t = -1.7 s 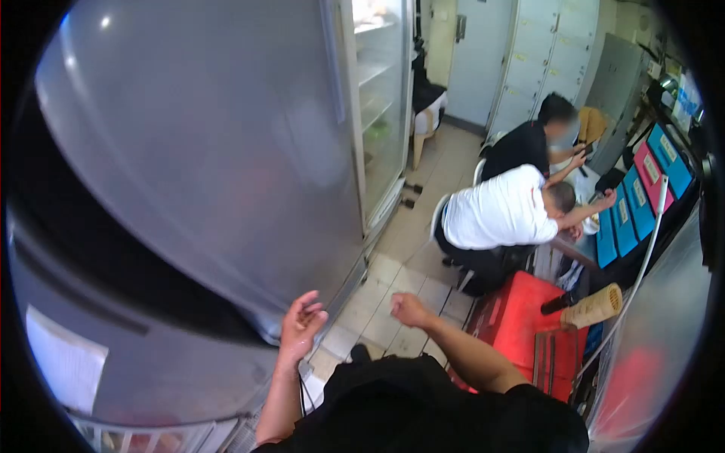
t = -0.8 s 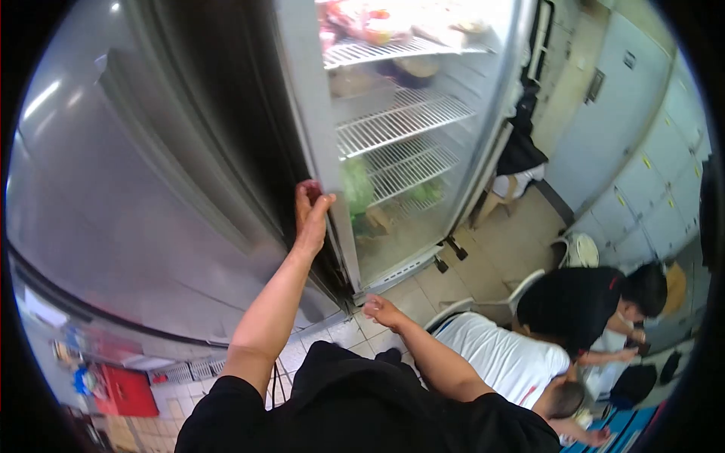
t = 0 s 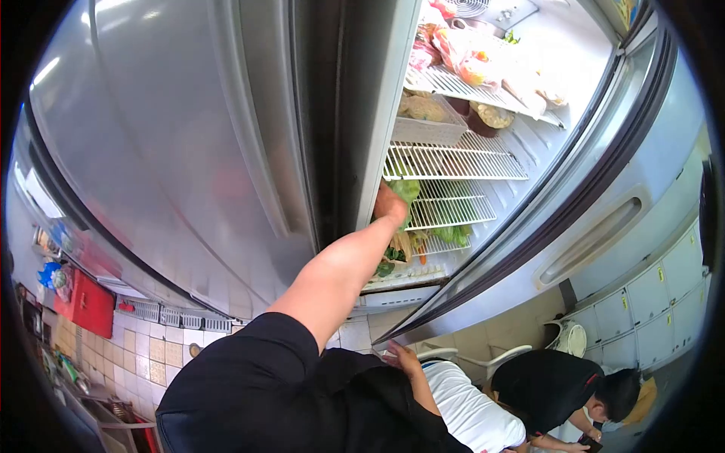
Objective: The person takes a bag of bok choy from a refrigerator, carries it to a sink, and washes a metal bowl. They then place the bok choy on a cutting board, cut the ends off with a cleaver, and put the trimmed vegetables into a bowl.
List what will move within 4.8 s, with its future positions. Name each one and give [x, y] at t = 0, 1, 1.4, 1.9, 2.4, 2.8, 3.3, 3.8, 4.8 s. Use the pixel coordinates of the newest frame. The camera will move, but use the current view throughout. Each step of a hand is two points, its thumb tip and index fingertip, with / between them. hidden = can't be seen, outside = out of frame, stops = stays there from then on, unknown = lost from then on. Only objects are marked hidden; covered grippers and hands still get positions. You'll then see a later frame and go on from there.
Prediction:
glass refrigerator door: [566, 198] [440, 230] [440, 230] hidden hidden hidden hidden hidden hidden
green plastic bag of bok choy: [404, 197] [217, 324] [117, 341] [79, 345] hidden hidden hidden hidden hidden
left hand: [396, 194]/[372, 171] [192, 345]/[207, 313] [123, 368]/[126, 347] [82, 363]/[85, 351] unknown
right hand: [389, 338]/[388, 340] [278, 328]/[269, 321] [118, 327]/[120, 320] [80, 332]/[85, 335] [60, 337]/[64, 341] [67, 280]/[69, 280] [40, 310]/[39, 309] unknown

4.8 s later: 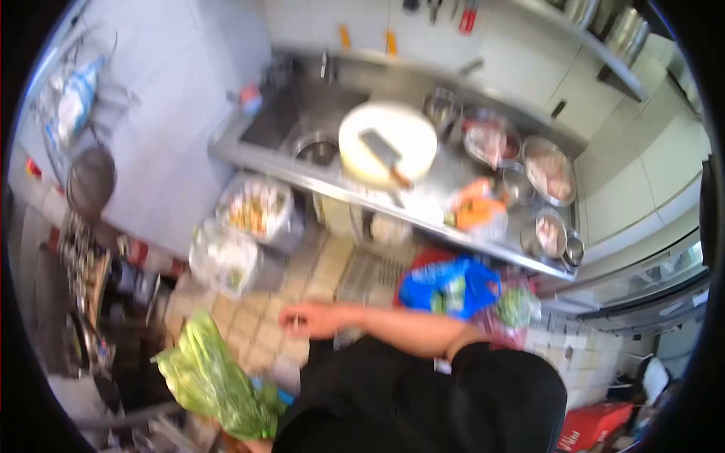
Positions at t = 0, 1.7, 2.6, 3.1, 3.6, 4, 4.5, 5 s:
green plastic bag of bok choy: hidden [297, 111] [438, 153] [448, 173] [450, 178] [453, 175] [453, 166] [453, 166]
small steel cup: hidden [574, 251] [574, 251] [574, 251] [576, 246] [579, 213] [570, 216] [570, 216]
shallow steel bowl: hidden [570, 253] [570, 253] [570, 253] [570, 253] [570, 253] [573, 250] [568, 222]
right hand: [288, 333]/[281, 322] [389, 207]/[397, 211] [338, 353]/[342, 362] [527, 296]/[525, 299] [579, 257]/[578, 261] [581, 224]/[581, 227] [577, 270]/[577, 273] [568, 252]/[572, 252]

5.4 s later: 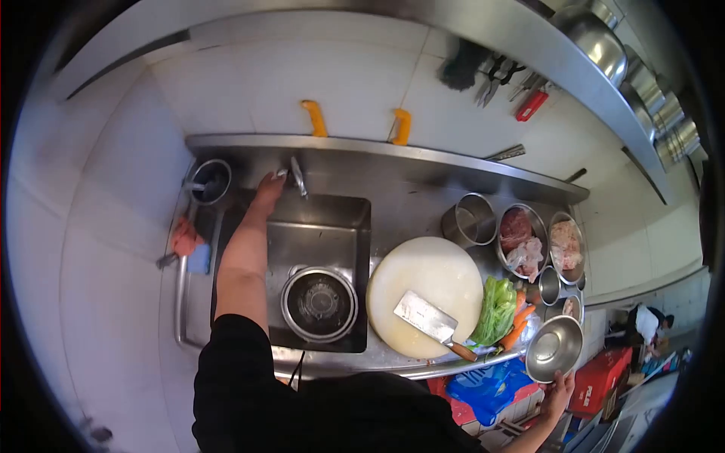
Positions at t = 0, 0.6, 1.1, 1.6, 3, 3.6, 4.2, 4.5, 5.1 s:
shallow steel bowl: [554, 349] [386, 225] [319, 235] [314, 234] [306, 210] [389, 213] [402, 210] stops
cleaver with wooden handle: [431, 320] [431, 320] [431, 320] [431, 320] [431, 320] [431, 320] [430, 320] [429, 319] [402, 309]
left hand: [283, 174]/[277, 170] [284, 159]/[288, 171] [302, 236]/[306, 236] [292, 227]/[296, 226] [276, 213]/[287, 216] [284, 165]/[282, 178] [283, 178]/[276, 167] [271, 222]/[253, 217] [361, 326]/[362, 315]
right hand: [560, 368]/[563, 362] [407, 237]/[409, 235] [335, 221]/[341, 223] [311, 240]/[310, 229] [309, 221]/[308, 216] [406, 219]/[402, 220] [457, 330]/[461, 321] [453, 347]/[458, 335] [432, 336]/[425, 320]

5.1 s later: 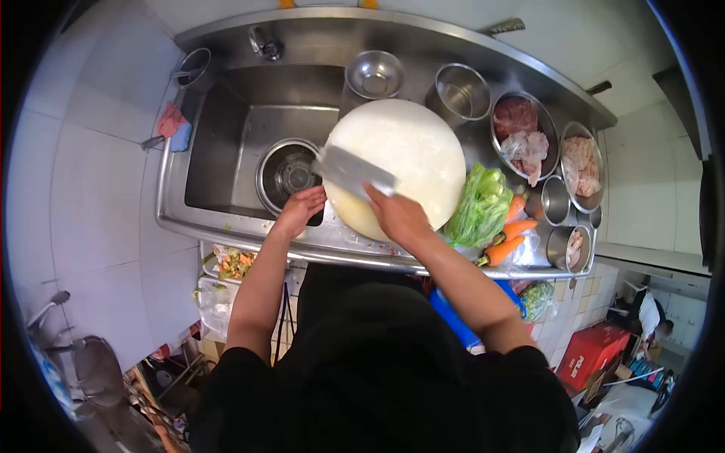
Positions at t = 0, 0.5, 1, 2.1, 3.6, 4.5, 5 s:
cleaver with wooden handle: [358, 174] [396, 178] [315, 158] [524, 249] [526, 262] [526, 243] [425, 218]
head of bok choy: hidden hidden hidden hidden [480, 226] [436, 122] [383, 175]
left hand: [316, 194]/[322, 184] [208, 195]/[211, 188] [273, 149]/[278, 156] [482, 203]/[500, 181] [476, 191]/[489, 191] [443, 138]/[444, 134] [377, 204]/[378, 184]
right hand: [381, 206]/[376, 186] [400, 204]/[398, 186] [314, 187]/[316, 169] [516, 280]/[531, 271] [518, 271]/[539, 263] [512, 281]/[526, 266] [443, 259]/[448, 249]

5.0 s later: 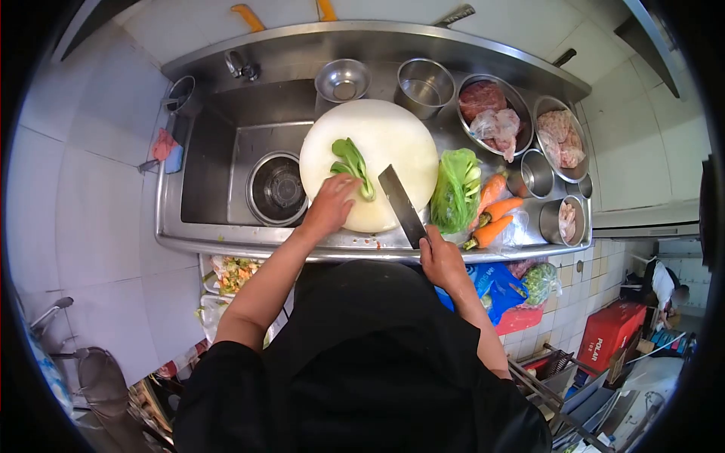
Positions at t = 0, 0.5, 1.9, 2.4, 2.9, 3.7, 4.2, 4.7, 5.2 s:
cleaver with wooden handle: [403, 206] [390, 211] [398, 193] [471, 232] [504, 264] [512, 256] [426, 213] [408, 220] [401, 216]
head of bok choy: [355, 166] [357, 162] [362, 167] [349, 146] [334, 85] stops
head of bok choy: hidden hidden hidden hidden hidden [464, 120] [373, 177] stops
left hand: [352, 195]/[351, 176] [369, 199]/[369, 186] [355, 200]/[363, 185] [354, 145]/[359, 130] [471, 158]/[481, 157] [457, 137]/[453, 125] [378, 201]/[370, 195] [378, 212]/[382, 194] [381, 209]/[381, 193]
right hand: [422, 239]/[426, 229] [411, 243]/[415, 237] [413, 230]/[420, 221] [471, 269]/[472, 270] [495, 295]/[495, 295] [506, 288]/[506, 289] [441, 247]/[445, 243] [427, 253]/[432, 249] [422, 253]/[426, 250]

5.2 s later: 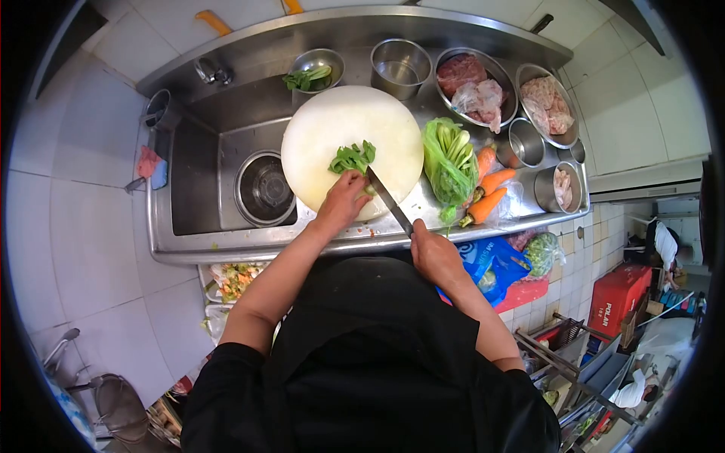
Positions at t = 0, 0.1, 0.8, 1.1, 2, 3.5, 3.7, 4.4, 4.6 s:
cleaver with wooden handle: [390, 200] [389, 201] [413, 183] [450, 198] [503, 232] [413, 192] [413, 189] [403, 189] [401, 175]
head of bok choy: [355, 163] [355, 164] [371, 163] [373, 167] [316, 75] stops
head of bok choy: hidden hidden hidden hidden [460, 155] [375, 140] [377, 140] [377, 140] [373, 145]
left hand: [368, 196]/[367, 179] [368, 195]/[366, 179] [357, 189]/[369, 169] [364, 171]/[384, 160] [459, 137]/[471, 138] [387, 183]/[389, 170] [389, 181]/[390, 169] [388, 183]/[389, 170] [383, 186]/[385, 173]
right hand: [415, 236]/[420, 232] [415, 236]/[419, 231] [433, 218]/[438, 213] [462, 235]/[466, 229] [501, 268]/[501, 269] [432, 227]/[437, 225] [432, 225]/[438, 225] [426, 220]/[428, 214] [424, 205]/[427, 202]

